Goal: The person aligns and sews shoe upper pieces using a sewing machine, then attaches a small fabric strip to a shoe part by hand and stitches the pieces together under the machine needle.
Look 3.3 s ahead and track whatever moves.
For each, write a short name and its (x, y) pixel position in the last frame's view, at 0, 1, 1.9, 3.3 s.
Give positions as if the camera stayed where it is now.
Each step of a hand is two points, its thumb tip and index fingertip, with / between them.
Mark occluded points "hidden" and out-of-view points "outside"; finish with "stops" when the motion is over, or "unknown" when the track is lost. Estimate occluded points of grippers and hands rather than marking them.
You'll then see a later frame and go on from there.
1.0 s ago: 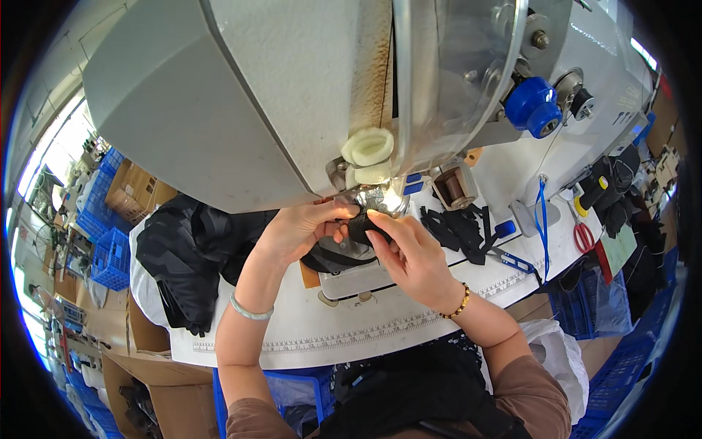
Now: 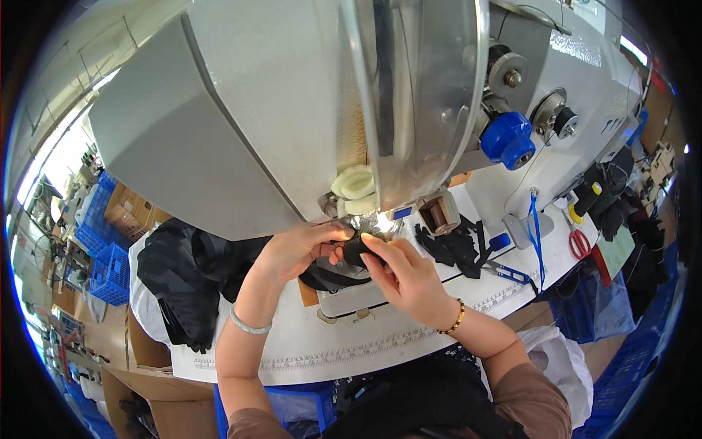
black shoe upper piece: (347, 261) (352, 264) (311, 301) (271, 321)
left hand: (341, 225)/(350, 234) (343, 228)/(348, 234) (302, 303)/(307, 284) (289, 330)/(292, 323)
right hand: (370, 263)/(368, 238) (378, 259)/(395, 251) (346, 306)/(341, 284) (329, 350)/(289, 351)

